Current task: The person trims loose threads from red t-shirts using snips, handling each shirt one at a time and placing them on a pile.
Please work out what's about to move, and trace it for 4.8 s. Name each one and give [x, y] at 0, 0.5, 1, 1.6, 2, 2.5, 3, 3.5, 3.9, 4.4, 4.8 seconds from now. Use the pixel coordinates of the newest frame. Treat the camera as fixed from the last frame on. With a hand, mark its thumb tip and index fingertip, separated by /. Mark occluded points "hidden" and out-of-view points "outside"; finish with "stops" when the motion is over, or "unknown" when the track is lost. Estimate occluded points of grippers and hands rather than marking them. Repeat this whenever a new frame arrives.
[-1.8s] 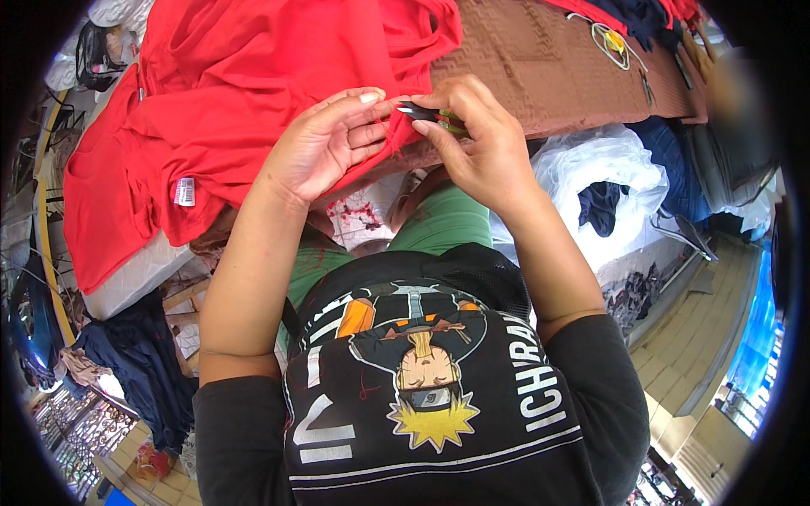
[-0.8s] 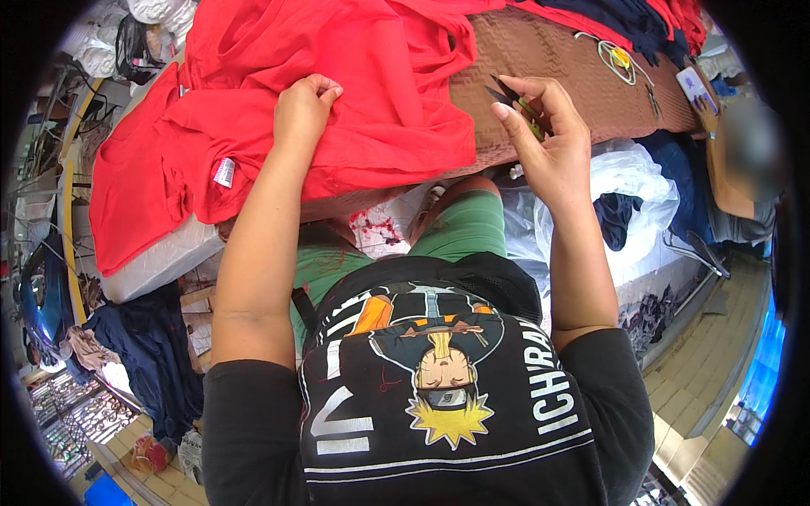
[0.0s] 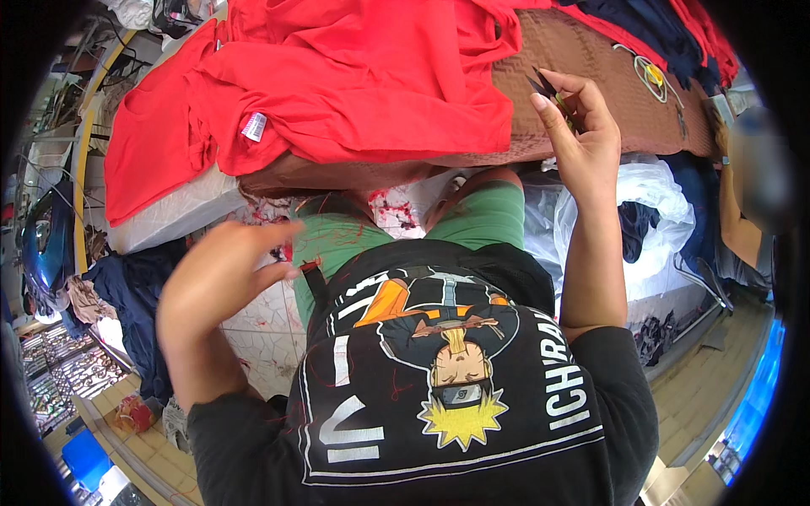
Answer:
thread snips with yellow-green handles: [557, 100] [599, 117] [602, 129] [519, 125] [557, 18] [565, 95] [530, 108] [528, 110] [523, 122] [586, 105] [535, 62]
red t-shirt with black patch: [367, 86] [367, 86] [367, 86] [376, 48] [395, 30] [404, 59] [405, 56] [405, 59] [406, 60] [414, 44] [407, 30]
right hand: [533, 98]/[544, 79] [571, 111]/[585, 87] [567, 119]/[586, 99] [484, 124]/[483, 111] [527, 21]/[521, 12] [538, 91]/[534, 104] [495, 100]/[498, 116] [500, 104]/[501, 116] [516, 127]/[526, 115] [553, 95]/[568, 88] [507, 48]/[497, 50]

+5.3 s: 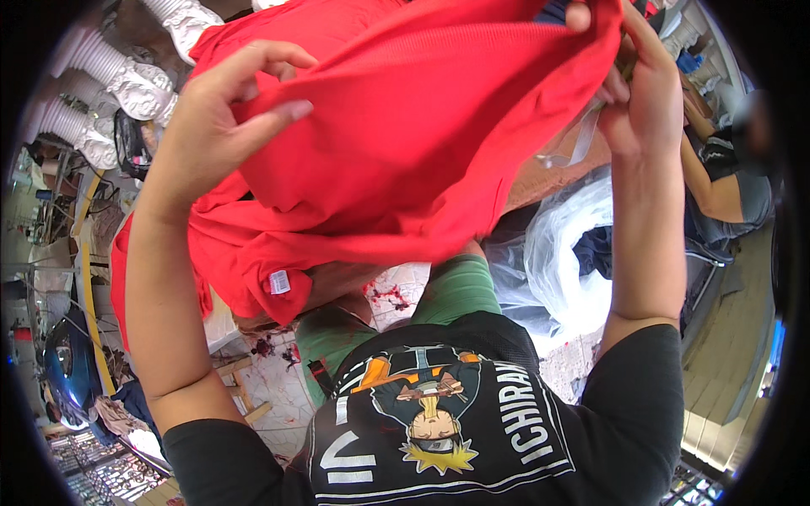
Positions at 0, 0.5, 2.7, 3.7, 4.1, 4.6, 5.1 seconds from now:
thread snips with yellow-green handles: [626, 53] [657, 9] [438, 169] [431, 175] [451, 164] [473, 163] [419, 228]
red t-shirt with black patch: [386, 152] [353, 148] [347, 181] [326, 204] [313, 211] [316, 213] [322, 210]
left hand: [297, 107]/[290, 73] [274, 246]/[268, 202] [416, 180]/[413, 172] [255, 182]/[282, 170] [351, 240]/[347, 229] [286, 296]/[290, 296] [372, 259]/[376, 215]

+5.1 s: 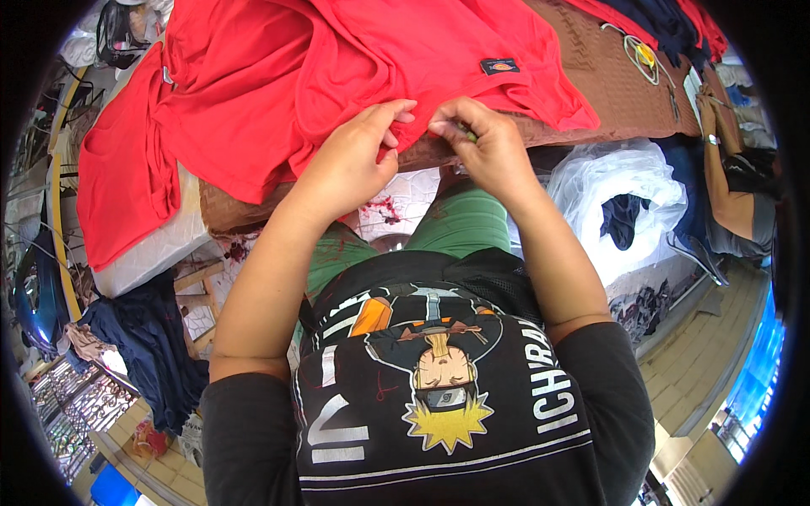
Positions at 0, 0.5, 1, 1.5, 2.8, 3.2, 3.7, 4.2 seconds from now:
thread snips with yellow-green handles: [462, 130] [487, 93] [446, 117] [440, 111] [457, 109] [458, 103] [458, 133] [458, 133]
left hand: [394, 156]/[411, 103] [402, 119]/[400, 112] [391, 98]/[389, 101] [385, 83]/[387, 86] [398, 92]/[393, 92] [405, 104]/[406, 95] [414, 124]/[412, 114] [417, 108]/[411, 115]
right hand: [435, 128]/[438, 118] [442, 97]/[437, 99] [410, 125]/[417, 127] [405, 120]/[415, 92] [415, 115]/[420, 116] [420, 106]/[420, 110] [437, 129]/[451, 116] [453, 140]/[454, 122]

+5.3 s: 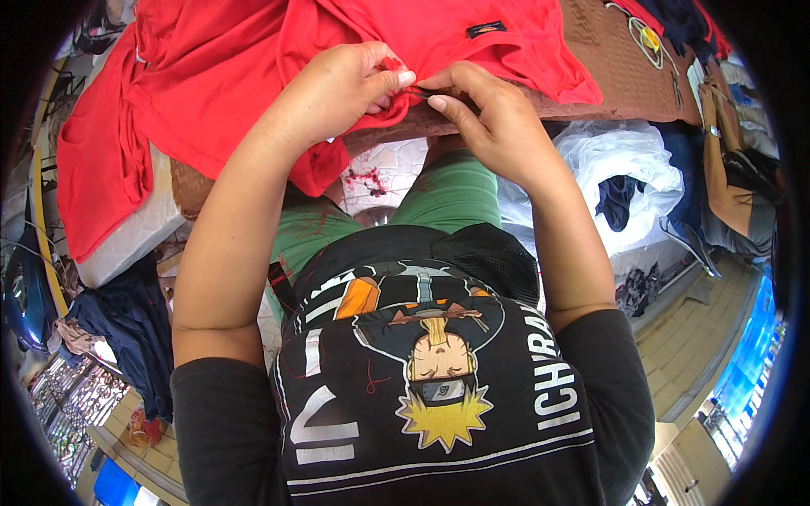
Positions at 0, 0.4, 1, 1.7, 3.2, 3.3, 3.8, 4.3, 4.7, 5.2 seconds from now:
thread snips with yellow-green handles: [442, 97] [457, 103] [446, 88] [439, 109] [452, 113] [449, 124] [451, 96] [458, 116] [463, 133] [476, 112]
left hand: [408, 77]/[400, 87] [398, 98]/[381, 101] [393, 117]/[391, 94] [389, 94]/[384, 94] [393, 136]/[386, 130] [386, 140]/[382, 132] [373, 150]/[346, 155] [332, 182]/[327, 182] [378, 125]/[362, 80] [411, 132]/[368, 33]
right hand: [434, 103]/[436, 88] [460, 112]/[458, 92] [444, 92]/[433, 76] [436, 116]/[424, 100] [451, 123]/[449, 103] [448, 130]/[443, 110] [439, 120]/[444, 92] [445, 125]/[447, 105] [457, 135]/[452, 107] [426, 112]/[432, 93]

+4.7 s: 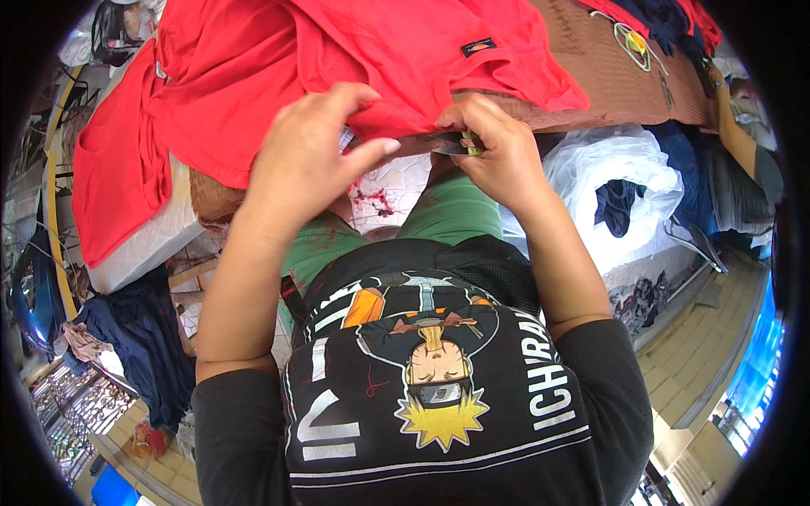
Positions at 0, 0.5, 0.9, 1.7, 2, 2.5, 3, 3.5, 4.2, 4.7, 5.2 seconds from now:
thread snips with yellow-green handles: [461, 144] [470, 123] [494, 98] [493, 95] [493, 111] [488, 93] [476, 111] [462, 116] [529, 65] [476, 104] [456, 127]
red t-shirt with black patch: [344, 68] [348, 61] [345, 56] [350, 55] [349, 57] [344, 56] [356, 48] [346, 52] [352, 53] [349, 63] [348, 64]
left hand: [383, 138]/[368, 97] [412, 142]/[373, 55] [397, 137]/[368, 53] [413, 129]/[404, 107] [402, 111]/[392, 103] [387, 109]/[379, 92] [417, 108]/[416, 98] [409, 85]/[409, 88] [349, 109]/[337, 119] [412, 129]/[406, 122] [410, 112]/[409, 116]
right hand: [456, 146]/[449, 120] [426, 125]/[431, 108] [448, 92]/[443, 92] [451, 94]/[449, 89] [444, 114]/[445, 105] [438, 97]/[434, 99] [434, 111]/[444, 101] [457, 127]/[454, 107] [540, 70]/[530, 44] [476, 116]/[460, 92] [458, 133]/[446, 120]

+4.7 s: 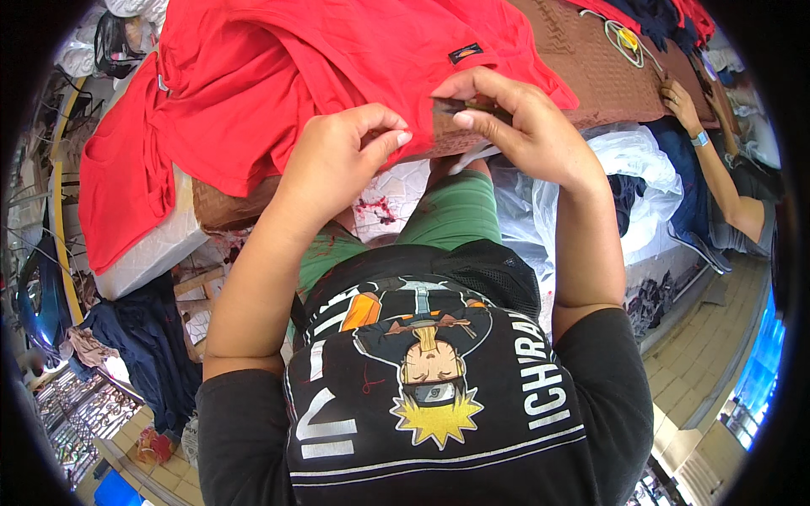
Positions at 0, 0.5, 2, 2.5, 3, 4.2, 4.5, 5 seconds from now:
thread snips with yellow-green handles: [461, 109] [442, 133] hidden hidden hidden hidden hidden hidden
left hand: [401, 136]/[394, 130] [396, 121]/[397, 124] unknown
right hand: [460, 121]/[444, 98] [444, 139]/[432, 126] [570, 236]/[567, 113] [534, 211]/[536, 126] [558, 169]/[561, 106] [621, 162]/[618, 110] [677, 194]/[678, 131] unknown

